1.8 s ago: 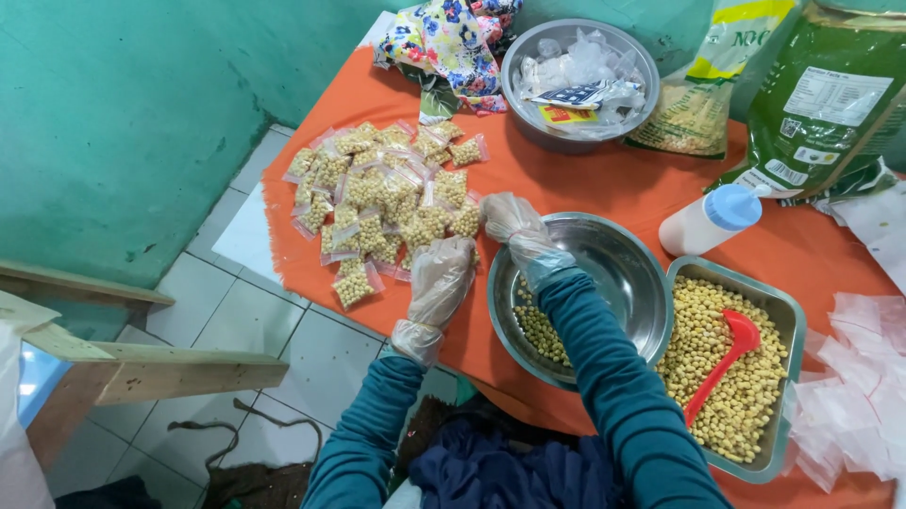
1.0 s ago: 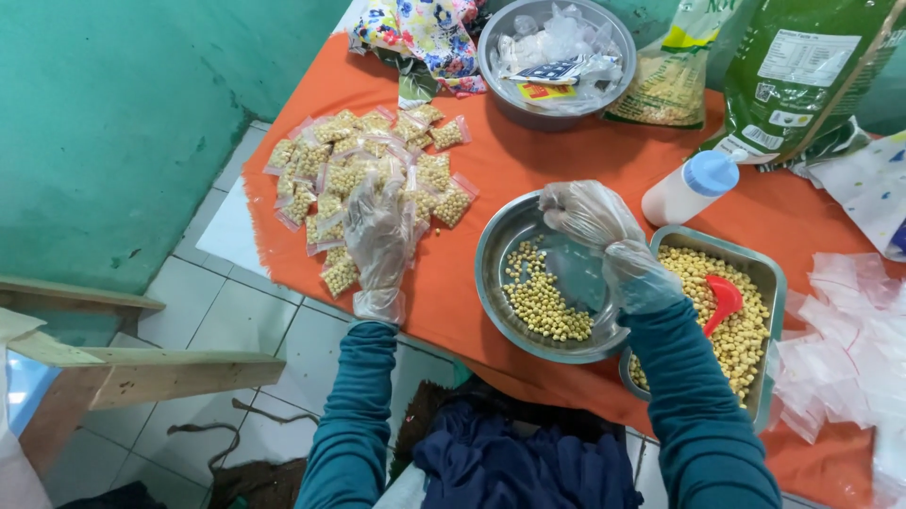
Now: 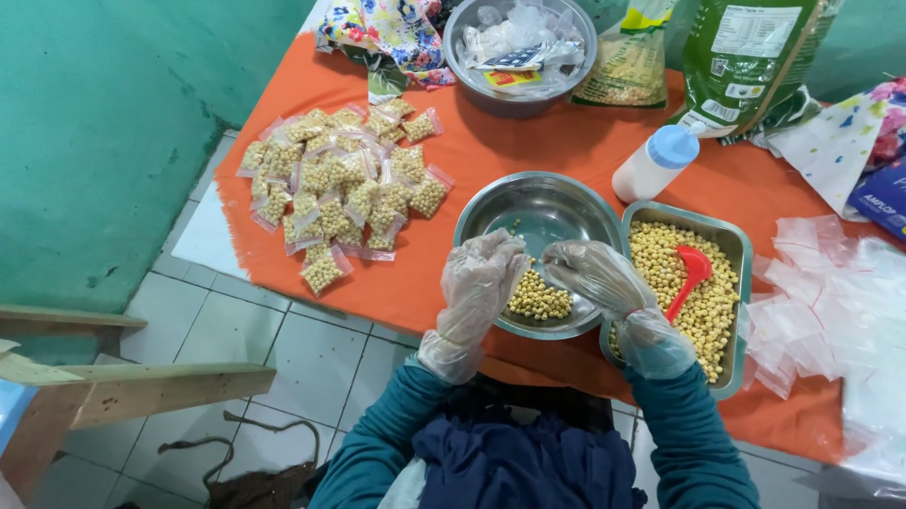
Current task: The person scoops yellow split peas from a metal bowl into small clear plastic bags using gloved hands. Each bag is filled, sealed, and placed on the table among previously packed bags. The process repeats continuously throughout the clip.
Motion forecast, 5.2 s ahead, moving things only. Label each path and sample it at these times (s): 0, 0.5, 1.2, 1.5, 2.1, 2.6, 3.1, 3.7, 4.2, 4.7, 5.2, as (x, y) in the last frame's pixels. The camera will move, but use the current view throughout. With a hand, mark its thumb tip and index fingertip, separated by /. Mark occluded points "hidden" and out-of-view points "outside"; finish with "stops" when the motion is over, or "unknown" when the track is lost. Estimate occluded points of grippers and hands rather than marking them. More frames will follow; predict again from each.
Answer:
small clear zip bag: hidden hidden (840, 341) (840, 341) (841, 336) (724, 334) (641, 338) (508, 269) (491, 269) (497, 272) (539, 300)
left hand: (523, 256)/(520, 248) (635, 289)/(624, 283) (763, 389)/(766, 373) (776, 371)/(781, 348) (781, 374)/(776, 355) (720, 324)/(734, 299) (666, 360)/(675, 307) (542, 277)/(519, 240) (518, 276)/(499, 251) (524, 283)/(499, 245) (555, 318)/(538, 278)
right hand: (543, 265)/(545, 264) (678, 304)/(680, 293) (805, 369)/(820, 363) (811, 363)/(824, 358) (815, 348)/(821, 347) (725, 363)/(727, 363) (657, 356)/(660, 347) (557, 339)/(552, 328) (569, 307)/(560, 297) (508, 293)/(509, 270) (561, 319)/(558, 312)

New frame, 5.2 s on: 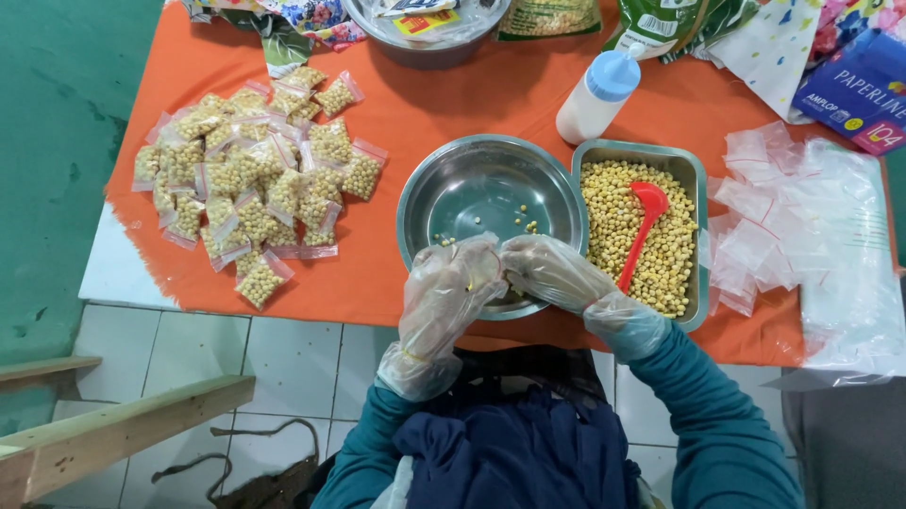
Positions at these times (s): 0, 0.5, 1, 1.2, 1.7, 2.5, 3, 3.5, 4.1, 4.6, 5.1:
right hand: (516, 277)/(512, 270) (496, 268)/(484, 255) (505, 266)/(483, 243) (491, 274)/(479, 249) (494, 265)/(482, 247) (512, 290)/(505, 256) (507, 263)/(501, 253) (498, 272)/(491, 258) (500, 268)/(486, 251) (506, 287)/(503, 254) (493, 285)/(504, 273)

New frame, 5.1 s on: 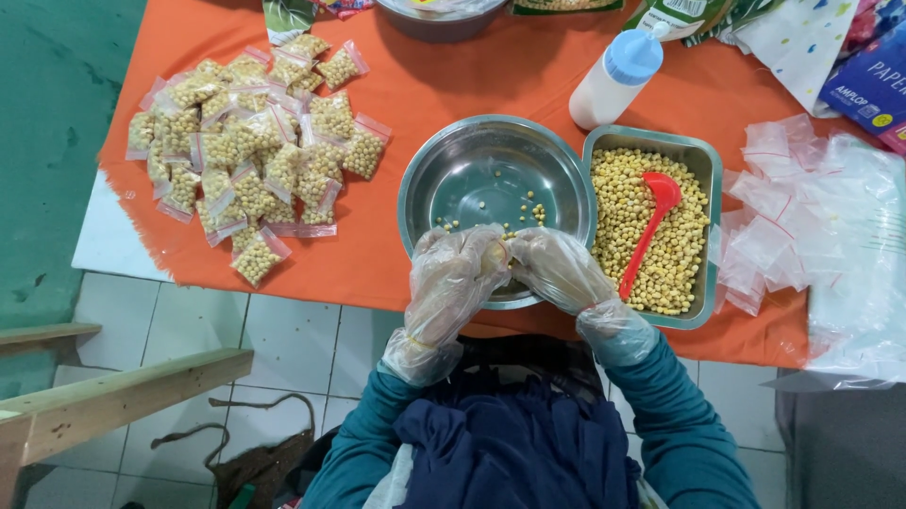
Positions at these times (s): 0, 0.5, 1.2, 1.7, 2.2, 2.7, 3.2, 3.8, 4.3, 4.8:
right hand: (502, 276)/(514, 264) (520, 249)/(508, 242) (505, 256)/(494, 241) (500, 190)/(489, 174) (513, 273)/(531, 249) (524, 261)/(516, 258) (505, 262)/(493, 244) (511, 254)/(495, 236) (503, 283)/(510, 261) (518, 255)/(512, 245)

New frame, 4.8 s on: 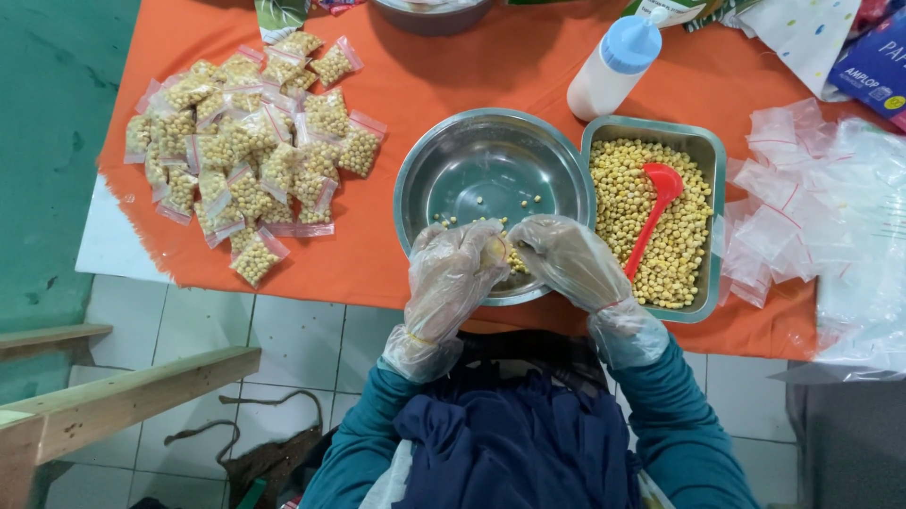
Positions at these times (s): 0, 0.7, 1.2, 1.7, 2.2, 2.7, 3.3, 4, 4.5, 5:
right hand: (518, 250)/(511, 240) (510, 261)/(496, 247) (520, 244)/(503, 227) (526, 269)/(528, 256) (514, 249)/(508, 245) (508, 258)/(490, 247) (517, 252)/(502, 239) (501, 271)/(499, 226) (526, 263)/(533, 248) (505, 255)/(496, 243)

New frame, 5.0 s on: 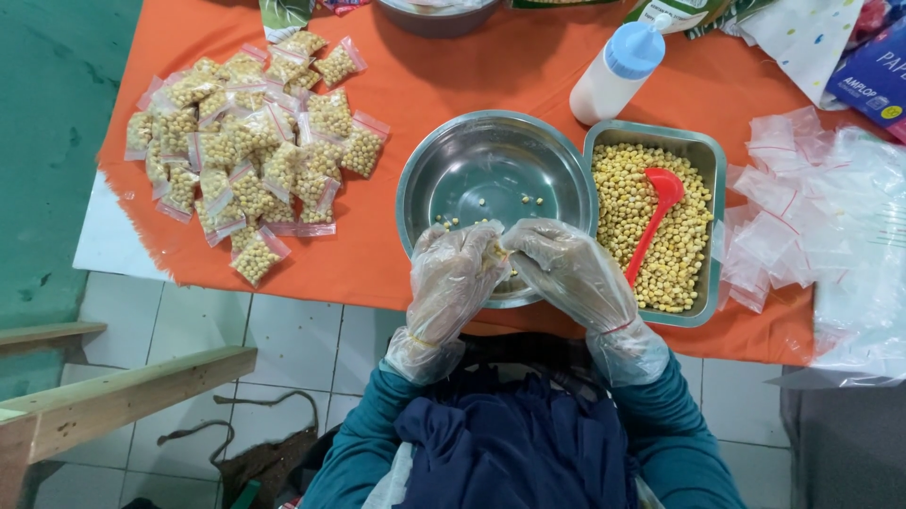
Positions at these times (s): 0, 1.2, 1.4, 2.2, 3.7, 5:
small clear zip bag: (495, 254) (495, 259) (493, 255) (517, 276) (523, 303) (537, 304)
left hand: (506, 267)/(493, 234) (505, 268)/(493, 231) (506, 269)/(493, 229) (533, 303)/(524, 257) (534, 289)/(524, 280) (545, 282)/(544, 265)
right hand: (510, 256)/(500, 244) (521, 247)/(490, 235) (507, 251)/(498, 236) (524, 278)/(529, 259) (517, 278)/(522, 272) (526, 269)/(535, 275)

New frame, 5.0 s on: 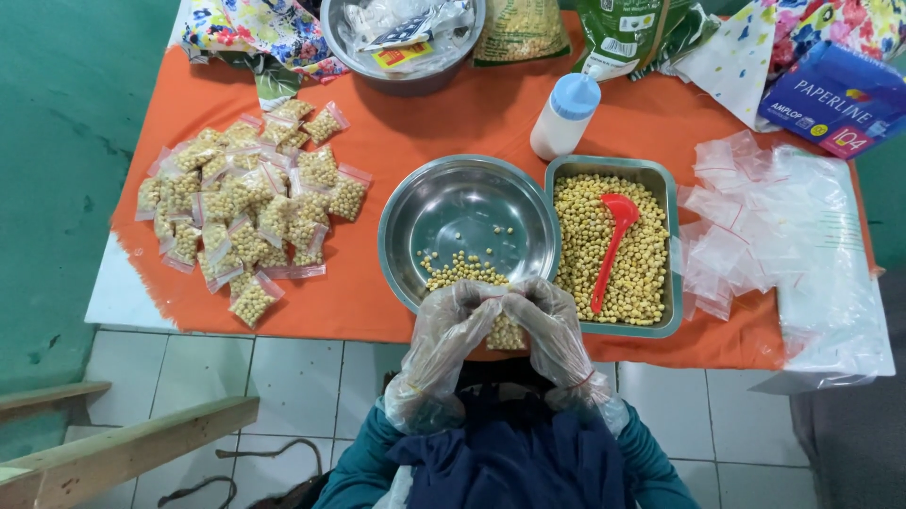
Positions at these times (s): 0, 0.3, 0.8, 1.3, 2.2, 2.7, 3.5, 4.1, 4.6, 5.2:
small clear zip bag: (504, 322) (496, 306) (495, 301) (507, 297) (503, 294) (502, 295) (497, 298) stops
left hand: (506, 301)/(505, 287) (490, 294)/(488, 278) (497, 287)/(489, 279) (515, 283)/(524, 262) (497, 278)/(499, 271) (495, 280)/(494, 278) (505, 284)/(505, 276) (508, 284)/(506, 278) (498, 279)/(500, 275) (492, 278)/(491, 274)
right hand: (494, 293)/(503, 298) (500, 282)/(502, 289) (490, 276)/(490, 272) (497, 287)/(504, 281) (504, 284)/(508, 282) (504, 286)/(507, 283) (493, 290)/(497, 289) (496, 292)/(503, 296) (492, 290)/(497, 295) (499, 283)/(504, 288)

